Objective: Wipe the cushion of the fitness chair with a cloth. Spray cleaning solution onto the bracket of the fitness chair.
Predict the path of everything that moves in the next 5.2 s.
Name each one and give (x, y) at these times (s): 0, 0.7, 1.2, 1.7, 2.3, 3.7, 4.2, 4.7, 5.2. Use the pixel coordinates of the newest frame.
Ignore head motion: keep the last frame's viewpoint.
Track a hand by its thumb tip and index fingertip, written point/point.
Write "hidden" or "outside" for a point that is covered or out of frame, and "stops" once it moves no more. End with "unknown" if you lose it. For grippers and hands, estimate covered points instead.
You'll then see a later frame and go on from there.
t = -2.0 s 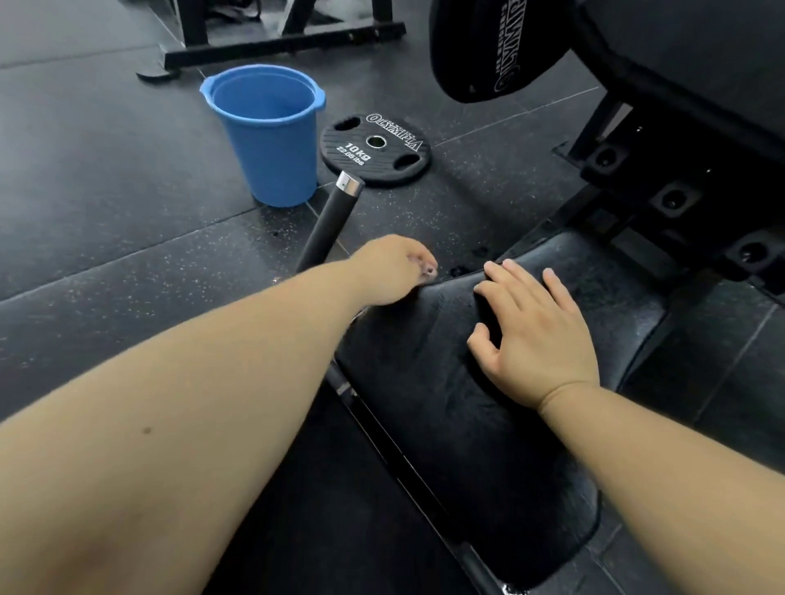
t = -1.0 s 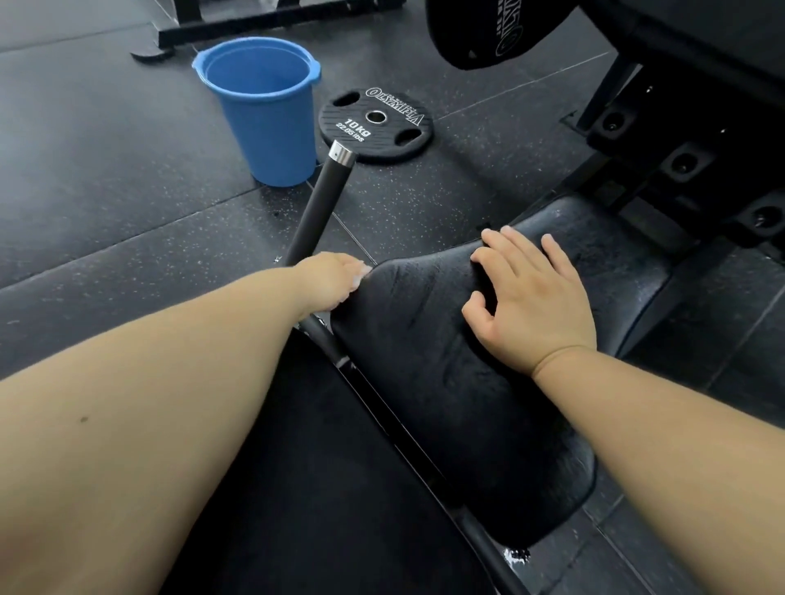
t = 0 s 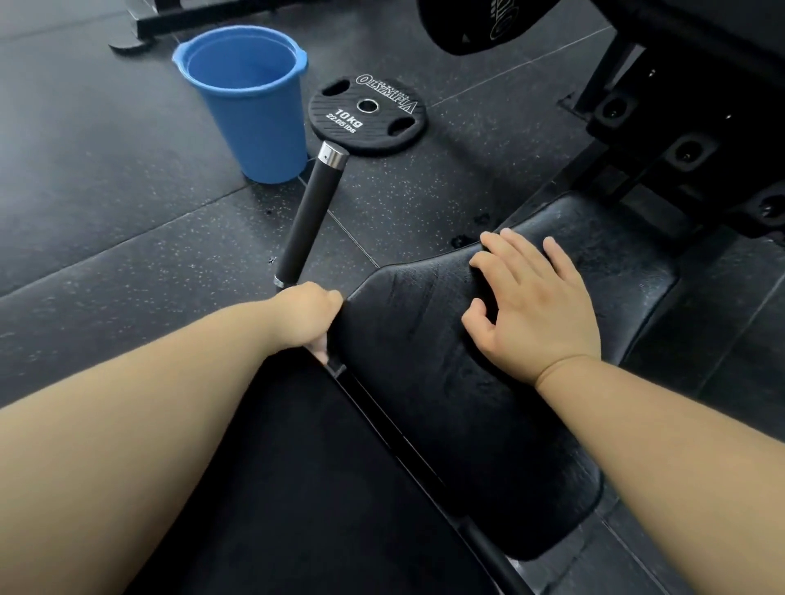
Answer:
pink and grey cloth: (319, 350) (346, 323) (426, 461) (594, 591) (512, 572) outside outside outside hidden
left hand: (341, 319)/(326, 312) (348, 358)/(346, 333) (421, 469)/(414, 454) (487, 543)/(548, 503) (456, 531)/(549, 497) outside outside outside unknown
right hand: (478, 296)/(480, 261) (496, 302)/(503, 282) (583, 512)/(578, 468) outside/(596, 567) (493, 590)/(483, 586) outside outside outside unknown

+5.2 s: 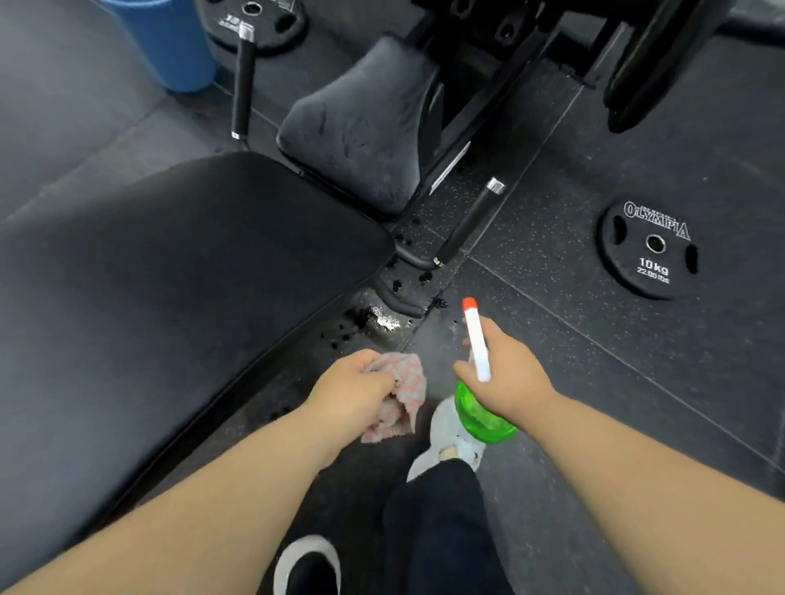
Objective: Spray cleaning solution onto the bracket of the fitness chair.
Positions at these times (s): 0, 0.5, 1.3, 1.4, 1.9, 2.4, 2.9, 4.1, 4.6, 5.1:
pink and grey cloth: (396, 394) hidden hidden hidden hidden hidden outside (205, 147) (214, 160) (217, 157)
green spray bottle: (483, 395) hidden hidden hidden hidden outside outside (136, 202) (130, 226) (129, 213)

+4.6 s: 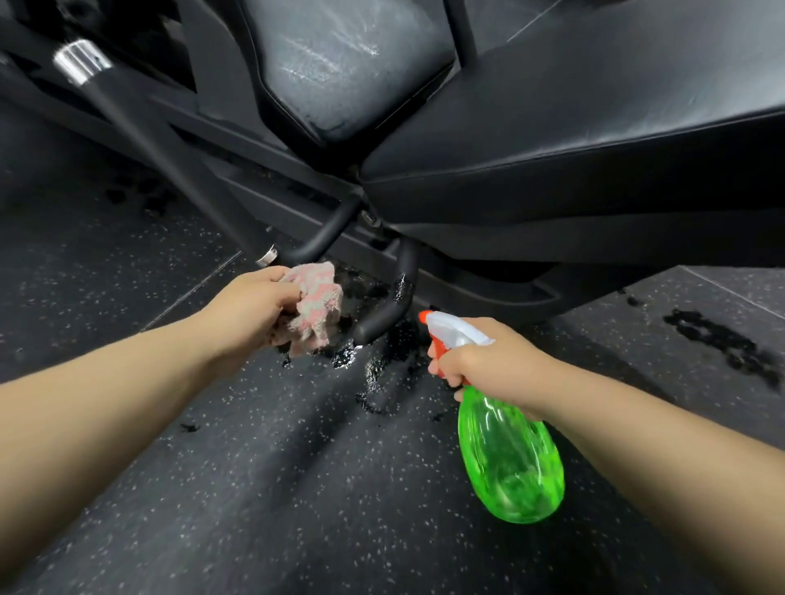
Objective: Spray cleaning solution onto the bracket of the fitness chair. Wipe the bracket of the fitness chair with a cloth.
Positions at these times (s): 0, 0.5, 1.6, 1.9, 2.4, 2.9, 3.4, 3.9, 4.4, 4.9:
pink and grey cloth: (312, 307) (292, 316) (168, 240) (249, 336) (373, 281) (434, 290) (422, 269) (416, 268) (408, 268) (397, 262)
green spray bottle: (503, 436) (480, 434) (244, 266) (340, 410) (506, 351) (503, 341) stops
left hand: (306, 307)/(318, 294) (280, 318)/(295, 300) (154, 238)/(176, 216) (231, 337)/(258, 328) (363, 266)/(369, 268) (423, 300)/(420, 273) (381, 301)/(383, 347) (375, 299)/(369, 345) (371, 303)/(370, 337) (377, 301)/(385, 330)
right hand: (442, 375)/(446, 360) (415, 375)/(430, 363) (175, 204)/(168, 202) (302, 367)/(291, 347) (504, 330)/(529, 304) (470, 269)/(458, 273) (408, 255)/(405, 261) (408, 277)/(399, 265) (402, 274)/(402, 253) (399, 274)/(385, 245)

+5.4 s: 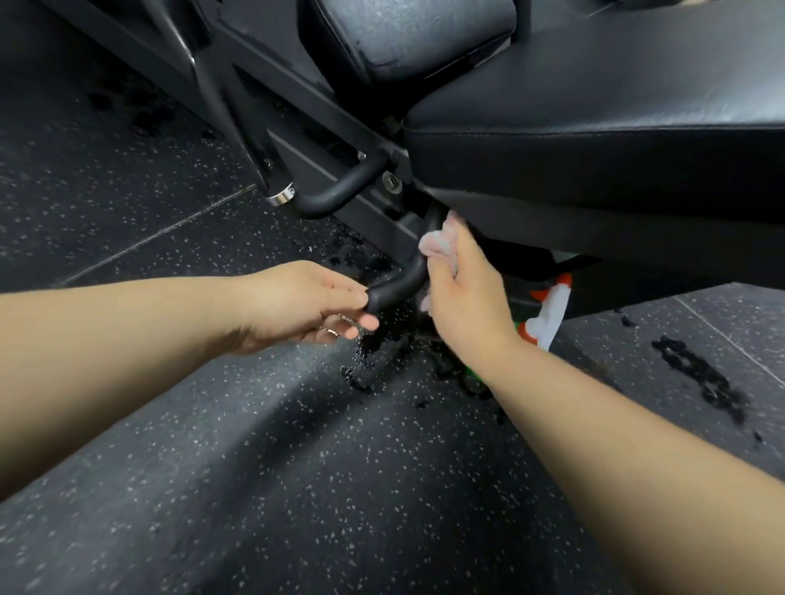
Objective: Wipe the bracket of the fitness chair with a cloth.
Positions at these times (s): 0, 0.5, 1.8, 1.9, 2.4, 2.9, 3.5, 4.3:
pink and grey cloth: (438, 249) (452, 257) (424, 233) (421, 259) (367, 273) (420, 251) (369, 343) (440, 294)
left hand: (369, 298)/(384, 315) (365, 309)/(383, 308) (383, 226)/(407, 250) (383, 219)/(404, 239) (323, 255)/(338, 299) (359, 254)/(374, 259) (386, 291)/(400, 329) (462, 263)/(430, 268)
right hand: (432, 252)/(427, 228) (458, 239)/(431, 243) (404, 250)/(401, 217) (386, 290)/(375, 262) (375, 283)/(351, 298) (439, 247)/(435, 223) (397, 312)/(374, 314) (461, 239)/(434, 248)

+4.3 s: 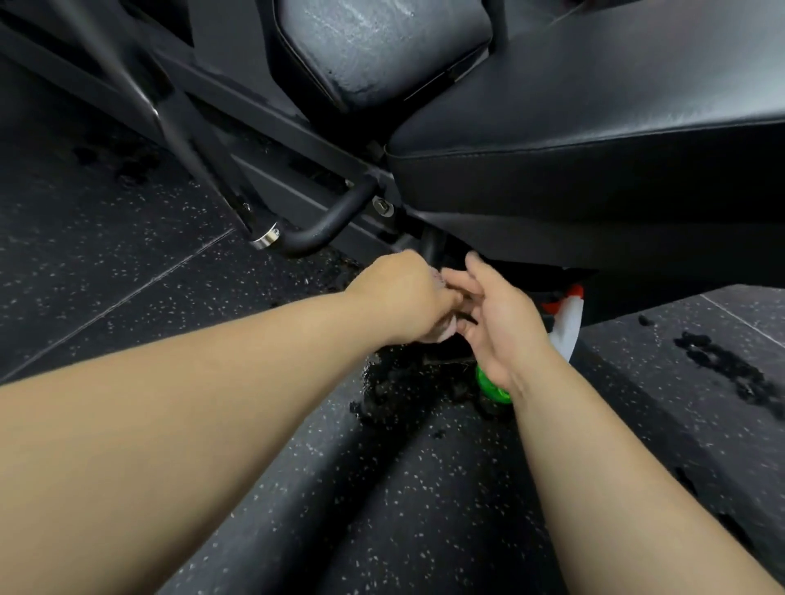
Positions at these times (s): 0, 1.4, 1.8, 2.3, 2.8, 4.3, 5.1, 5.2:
pink and grey cloth: (444, 321) (323, 187) (295, 200) (272, 202) (367, 199) (300, 187) outside (108, 6)
left hand: (464, 287)/(430, 295) (230, 155)/(229, 156) (238, 161)/(233, 166) (235, 165)/(236, 160) (235, 165)/(235, 152) (209, 151)/(216, 145) outside outside
right hand: (460, 261)/(433, 273) (316, 194)/(306, 178) (285, 214)/(265, 200) (258, 198)/(254, 205) (371, 202)/(355, 211) (288, 190)/(267, 204) (175, 42)/outside (141, 30)/outside

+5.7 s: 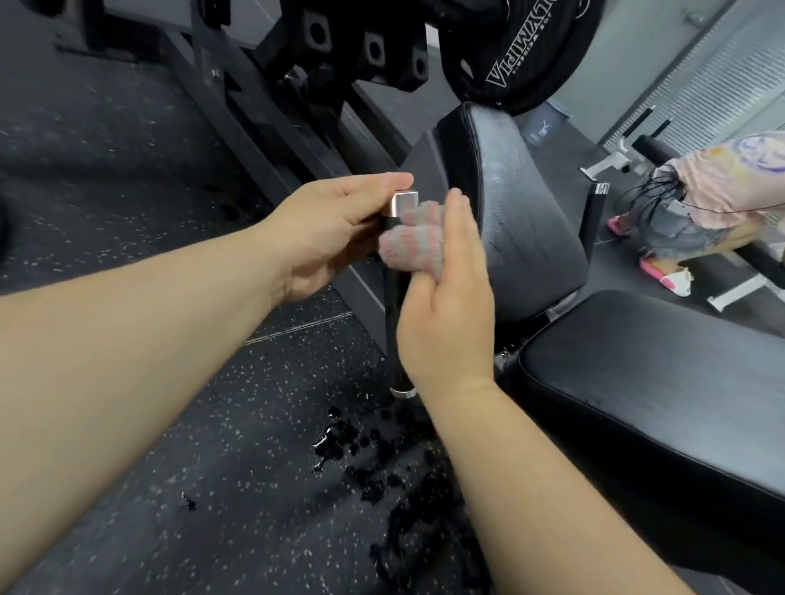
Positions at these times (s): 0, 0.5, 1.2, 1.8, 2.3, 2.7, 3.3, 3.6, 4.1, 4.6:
pink and grey cloth: (415, 240) (398, 180) (432, 216) (409, 185) (402, 277) (406, 291) (409, 250) (384, 337) (386, 381) (422, 312)
left hand: (398, 183)/(416, 187) (381, 214)/(395, 216) (462, 212)/(479, 195) (426, 185)/(402, 181) (412, 282)/(407, 284) (400, 291)/(387, 239) (397, 211)/(414, 226) (375, 321)/(404, 330) (390, 347)/(393, 375) (425, 341)/(430, 331)
right hand: (429, 269)/(450, 201) (412, 207)/(390, 153) (385, 254)/(479, 144) (378, 302)/(380, 281) (458, 335)/(424, 338) (441, 348)/(405, 354) (434, 345)/(401, 368) (435, 356)/(420, 351) (439, 357)/(419, 347) (473, 383)/(467, 367)

